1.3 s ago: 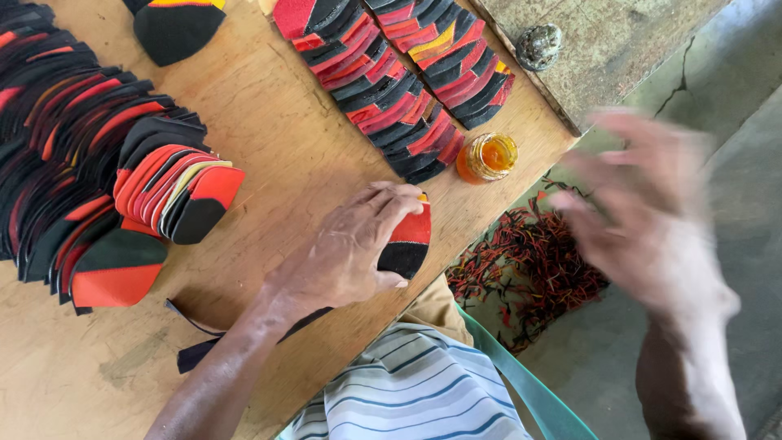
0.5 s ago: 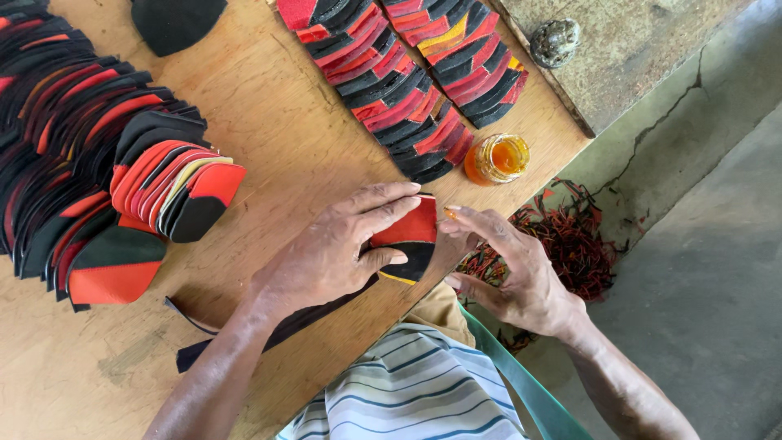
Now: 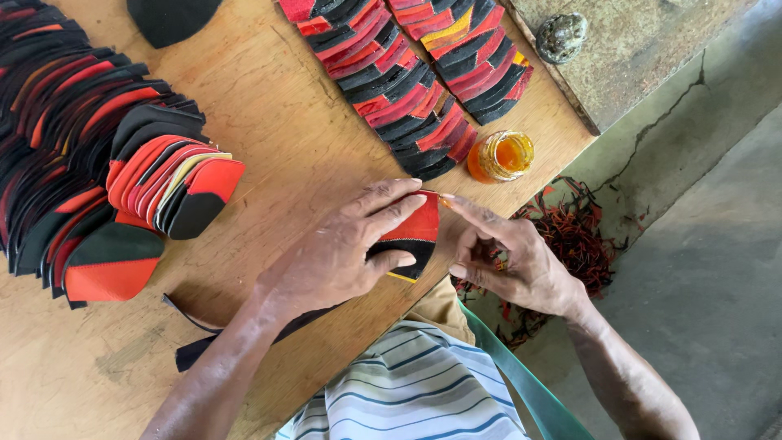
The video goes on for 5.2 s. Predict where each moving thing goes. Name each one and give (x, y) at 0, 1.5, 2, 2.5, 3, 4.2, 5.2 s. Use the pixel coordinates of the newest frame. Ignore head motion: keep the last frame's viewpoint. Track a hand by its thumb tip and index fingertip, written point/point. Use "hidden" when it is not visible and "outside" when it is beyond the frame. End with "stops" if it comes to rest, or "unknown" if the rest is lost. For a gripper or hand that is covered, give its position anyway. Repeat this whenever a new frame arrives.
left hand: (411, 265)/(423, 194) (405, 243)/(415, 186) (408, 246)/(422, 185) (408, 249)/(418, 188) (406, 250)/(418, 190) (402, 246)/(415, 186) (400, 248)/(400, 205)
right hand: (455, 272)/(448, 193) (449, 313)/(423, 265) (458, 301)/(430, 273) (481, 237)/(438, 194) (482, 252)/(448, 220) (458, 295)/(417, 260) (477, 261)/(486, 218)

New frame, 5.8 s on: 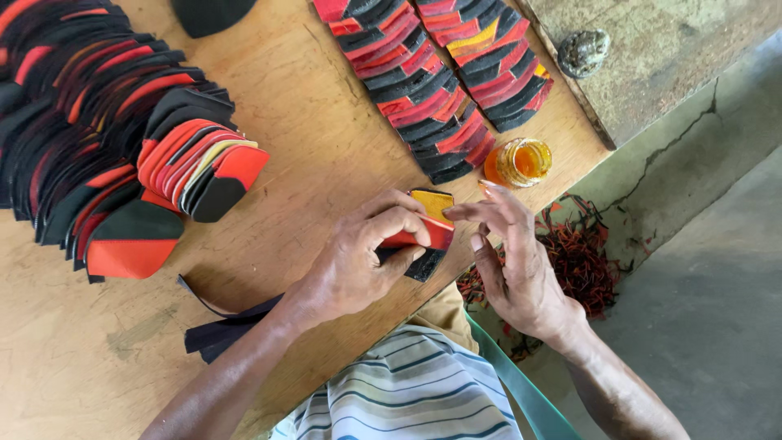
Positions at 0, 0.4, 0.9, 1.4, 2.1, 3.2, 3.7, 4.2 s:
red and black leather piece: (418, 240) (412, 237) (367, 183) (374, 185) (362, 183) (380, 186) (375, 181) (375, 181)
yellow and black leather piece: (430, 205) (430, 205) (430, 205) (430, 205) (421, 235) (421, 250) stops
black strips: (242, 324) (242, 324) (242, 324) (242, 324) (300, 302) (236, 324) stops
left hand: (417, 254)/(416, 238) (414, 254)/(412, 229) (370, 192)/(363, 165) (358, 186)/(381, 159) (358, 278)/(357, 248) (344, 217)/(375, 180) (394, 226)/(395, 195) (411, 257)/(427, 210)
right hand: (477, 240)/(490, 187) (464, 246)/(477, 191) (461, 250)/(483, 195) (478, 255)/(512, 196) (438, 233)/(470, 160) (440, 249)/(476, 175) (520, 221)/(546, 159) (518, 198)/(517, 152)

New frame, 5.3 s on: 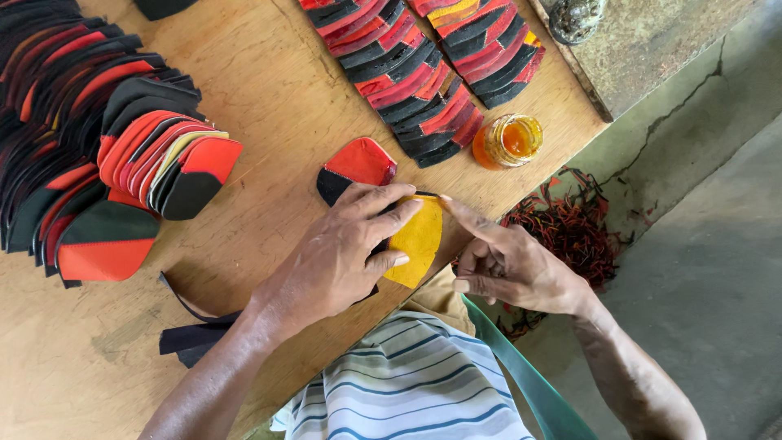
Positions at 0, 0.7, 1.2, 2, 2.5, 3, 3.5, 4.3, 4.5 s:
yellow and black leather piece: (412, 240) (412, 240) (412, 240) (412, 240) (412, 240) (412, 240) (412, 240) (356, 217) (339, 186)
left hand: (402, 263)/(415, 205) (399, 258)/(413, 202) (400, 258)/(412, 205) (400, 262)/(414, 206) (400, 262)/(414, 206) (400, 260)/(412, 206) (397, 258)/(399, 188) (345, 229)/(342, 170) (338, 190)/(339, 134)
right hand: (456, 288)/(444, 195) (455, 304)/(441, 224) (455, 310)/(423, 271) (479, 251)/(446, 199) (475, 285)/(438, 242) (468, 286)/(437, 241) (457, 311)/(432, 288) (466, 254)/(473, 202) (473, 253)/(479, 199)

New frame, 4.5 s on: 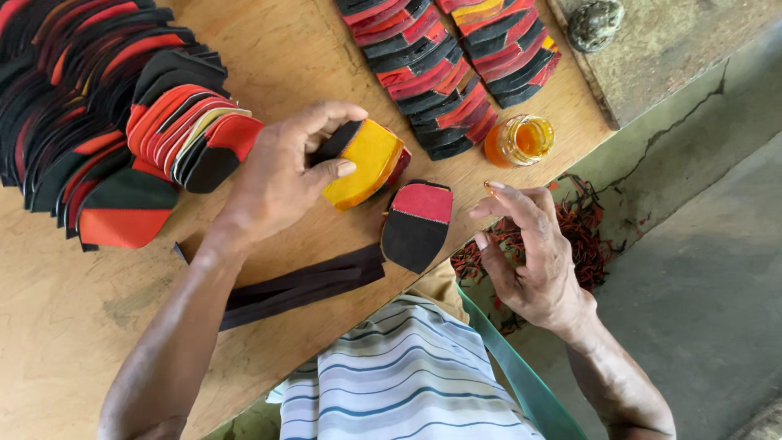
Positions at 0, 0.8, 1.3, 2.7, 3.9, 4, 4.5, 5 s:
yellow and black leather piece: (358, 163) (375, 143) (366, 137) stops
left hand: (355, 166)/(361, 111) (362, 151)/(377, 102) (352, 162)/(377, 126) (406, 236)/(422, 197) stops
right hand: (483, 238)/(496, 183) (539, 198)/(541, 146) (542, 182)/(550, 140) (462, 281)/(449, 204) (468, 279)/(444, 247) (488, 251)/(466, 206) (491, 257)/(447, 211) (472, 282)/(427, 254)

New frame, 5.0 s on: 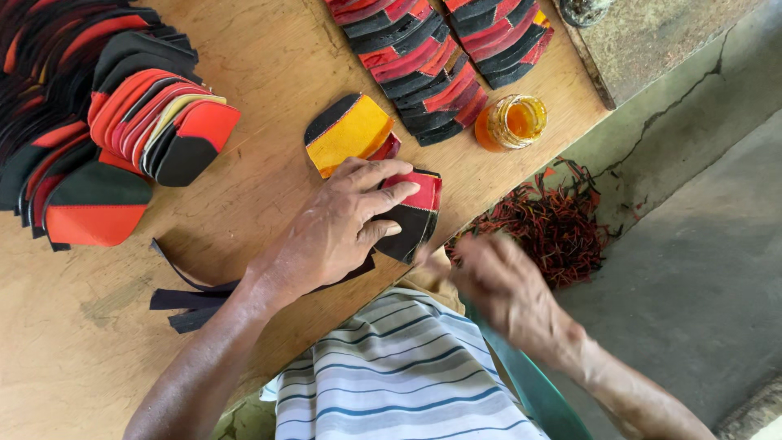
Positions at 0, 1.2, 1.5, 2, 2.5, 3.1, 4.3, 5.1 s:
pink and black leather piece: (409, 215) (343, 150) (346, 123) (352, 124) (338, 119) stops
left hand: (396, 231)/(415, 191) (346, 135)/(337, 99) (350, 109)/(351, 81) (356, 129)/(344, 91) (372, 167)/(375, 140) (403, 231)/(419, 185) stops
right hand: (469, 280)/(421, 254) (462, 232)/(454, 194) (489, 229)/(483, 198) (539, 195)/(555, 140) (530, 170)/(523, 123) (560, 221)/(607, 198) (449, 286)/(439, 219) (450, 283)/(424, 240)

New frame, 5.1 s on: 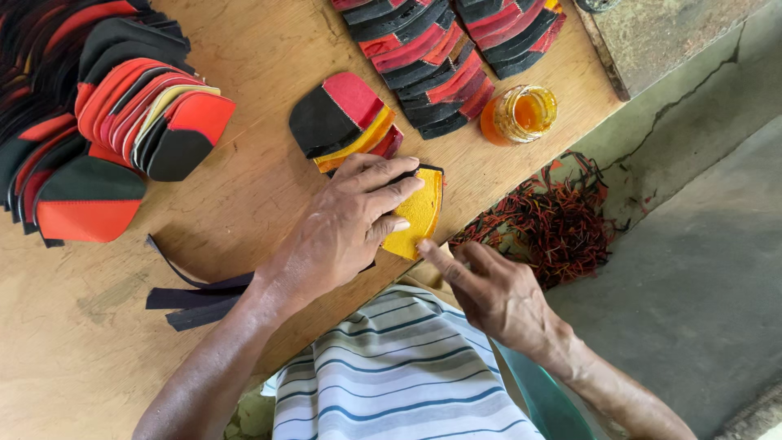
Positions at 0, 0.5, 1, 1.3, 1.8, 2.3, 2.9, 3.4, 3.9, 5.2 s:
yellow and black leather piece: (412, 211) (412, 211) (412, 211) (412, 211) (412, 211) (413, 226) (385, 189) (338, 97) (343, 100) (323, 95)
left hand: (403, 226)/(417, 181) (401, 229)/(418, 184) (401, 227)/(418, 184) (402, 228)/(420, 185) (403, 227)/(420, 179) (396, 234)/(415, 194) (372, 191)/(377, 134) (341, 94)/(334, 43) (340, 102)/(344, 49) (394, 220)/(409, 170)
right hand: (451, 280)/(425, 237) (484, 229)/(450, 183) (478, 248)/(436, 212) (502, 232)/(455, 193) (475, 257)/(444, 213) (480, 278)/(454, 258) (465, 223)/(474, 167) (491, 229)/(496, 179) (524, 212)/(546, 158) (606, 161)/(650, 122)

